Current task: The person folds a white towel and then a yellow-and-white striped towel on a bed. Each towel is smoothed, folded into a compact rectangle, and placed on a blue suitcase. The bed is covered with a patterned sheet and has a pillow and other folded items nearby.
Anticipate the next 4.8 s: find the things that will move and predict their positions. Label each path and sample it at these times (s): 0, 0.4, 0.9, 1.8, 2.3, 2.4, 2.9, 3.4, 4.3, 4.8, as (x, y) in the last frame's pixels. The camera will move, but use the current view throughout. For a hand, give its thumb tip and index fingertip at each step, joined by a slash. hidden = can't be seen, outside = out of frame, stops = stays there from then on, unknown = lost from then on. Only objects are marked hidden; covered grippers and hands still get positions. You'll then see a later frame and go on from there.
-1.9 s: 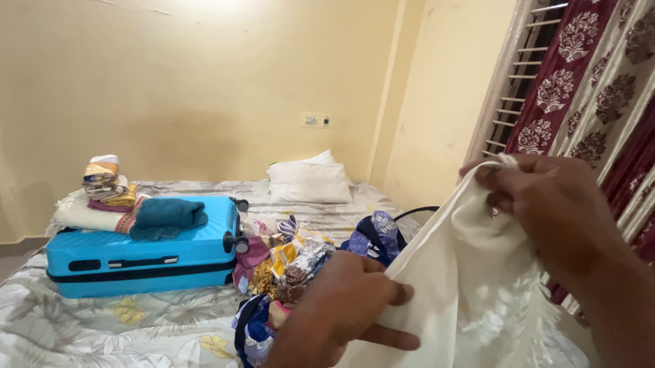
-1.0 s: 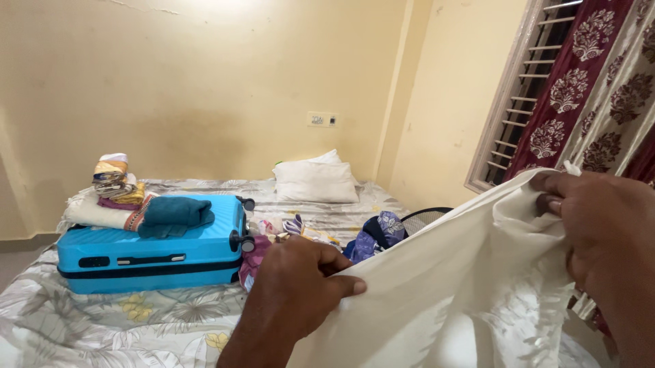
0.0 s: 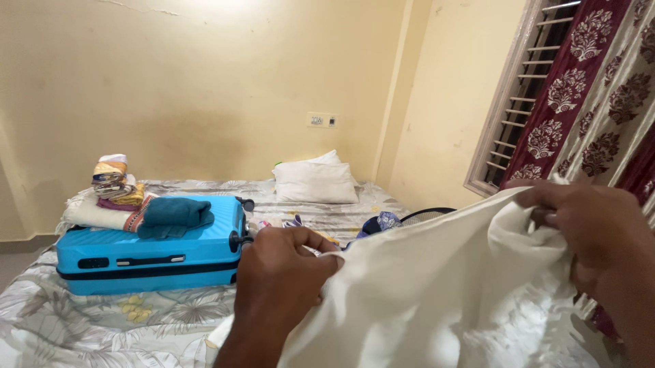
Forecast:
white fringed towel: (440, 291) (414, 314) (416, 294) (409, 297) (415, 296) (414, 296) (445, 318) (426, 310) (391, 315) (371, 311)
left hand: (340, 257)/(329, 259) (402, 233)/(397, 229) (350, 286)/(327, 287) (330, 251)/(312, 250) (331, 269)/(316, 275) (331, 275)/(311, 286) (400, 285)/(391, 293) (408, 287)/(401, 291) (375, 250)/(376, 252) (346, 241)/(349, 250)
right hand: (543, 195)/(522, 199) (400, 265)/(388, 238) (448, 229)/(469, 243) (465, 219)/(479, 240) (460, 218)/(477, 240) (462, 221)/(486, 248) (450, 198)/(448, 234) (412, 185)/(397, 232) (383, 241)/(377, 237) (373, 265)/(367, 253)

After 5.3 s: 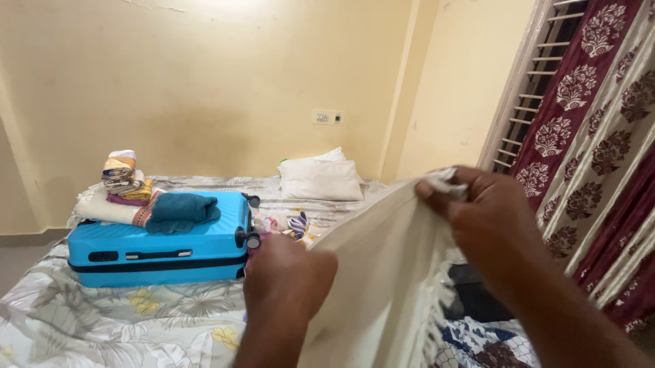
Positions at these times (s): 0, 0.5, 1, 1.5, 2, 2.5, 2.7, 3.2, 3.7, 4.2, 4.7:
white fringed towel: (384, 281) (440, 270) (455, 268) (457, 266) (392, 292) (360, 274) (363, 271) (376, 275) (370, 281) (386, 288) (398, 287)
left hand: (320, 262)/(310, 266) (316, 303)/(310, 308) (337, 299)/(339, 308) (354, 320)/(354, 324) (271, 236)/(286, 243) (264, 195)/(255, 197) (258, 186)/(242, 193) (253, 184)/(235, 196) (273, 226)/(282, 216) (302, 251)/(295, 261) (342, 236)/(288, 252)
right hand: (427, 185)/(423, 200) (489, 156)/(485, 180) (534, 152)/(514, 182) (535, 148)/(515, 167) (514, 218)/(510, 229) (481, 219)/(488, 223) (496, 212)/(491, 221) (478, 212)/(487, 235) (427, 221)/(427, 242) (443, 224)/(439, 243) (445, 233)/(444, 250)

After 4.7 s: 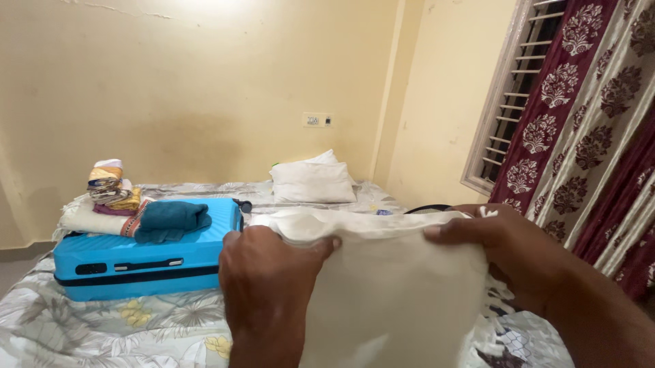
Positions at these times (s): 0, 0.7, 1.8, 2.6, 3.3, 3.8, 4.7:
white fringed towel: (389, 291) (384, 301) (371, 286) (387, 222) (374, 262) (376, 262) (299, 281)
left hand: (332, 242)/(279, 260) (292, 255)/(285, 268) (370, 216)/(353, 214) (405, 224)/(388, 209) (355, 180)/(366, 155) (365, 239)/(355, 235) (266, 219)/(244, 212)
right hand: (433, 236)/(433, 253) (421, 227)/(414, 244) (388, 212)/(378, 226) (395, 203)/(390, 216) (417, 236)/(412, 214) (425, 188)/(403, 205) (350, 202)/(337, 228)

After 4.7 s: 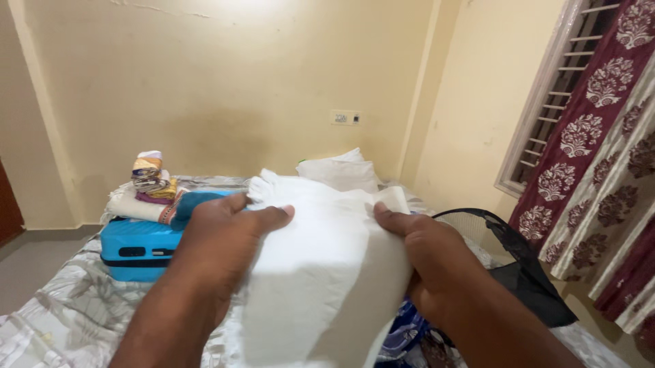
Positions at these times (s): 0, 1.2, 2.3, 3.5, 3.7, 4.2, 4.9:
white fringed towel: (322, 271) (356, 216) (371, 252) (375, 234) (376, 235) (381, 240) (380, 247)
left hand: (292, 209)/(272, 202) (329, 195)/(336, 169) (349, 222)/(329, 221) (345, 215)/(344, 197) (348, 204)/(353, 203) (339, 171)/(354, 186) (272, 172)/(316, 121)
right hand: (376, 197)/(362, 221) (429, 192)/(412, 175) (410, 192)/(403, 189) (428, 189)/(413, 172) (424, 192)/(413, 180) (424, 187)/(416, 180) (451, 174)/(440, 181)

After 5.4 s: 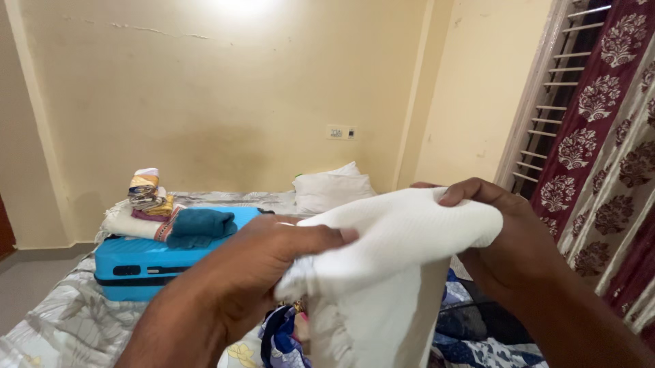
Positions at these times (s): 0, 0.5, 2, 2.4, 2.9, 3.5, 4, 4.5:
white fringed towel: (381, 266) (353, 249) (392, 248) (392, 253) (371, 247) (363, 231) (390, 251) (414, 246)
left hand: (342, 229)/(351, 245) (358, 167)/(344, 163) (344, 214)/(362, 212) (314, 162)/(367, 189) (362, 183)/(367, 177) (368, 187)/(357, 178) (346, 207)/(347, 191) (368, 206)/(367, 221)
right hand: (449, 204)/(442, 200) (429, 210)/(395, 205) (457, 200)/(433, 184) (457, 208)/(449, 193) (435, 195)/(421, 205) (430, 177)/(439, 181) (460, 203)/(442, 204) (492, 190)/(451, 173)

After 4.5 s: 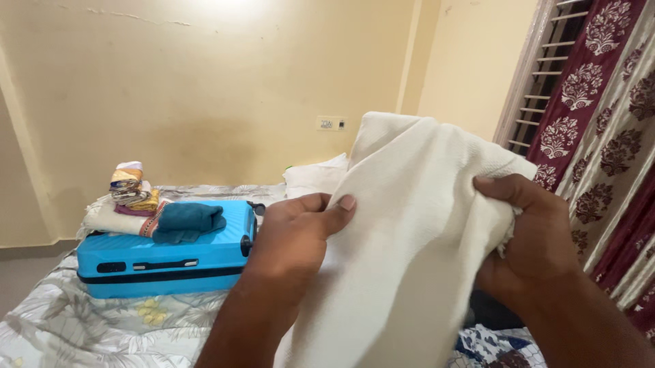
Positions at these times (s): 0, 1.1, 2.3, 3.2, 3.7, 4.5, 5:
white fringed towel: (404, 235) (375, 266) (413, 213) (245, 212) (9, 243) outside outside
left hand: (358, 197)/(357, 212) (340, 220)/(317, 196) (314, 200)/(293, 223) (158, 165)/(201, 147) outside unknown
right hand: (480, 178)/(438, 161) (445, 180)/(401, 234) (438, 188)/(437, 178) (309, 208)/(278, 262) (115, 219)/(100, 232) outside outside

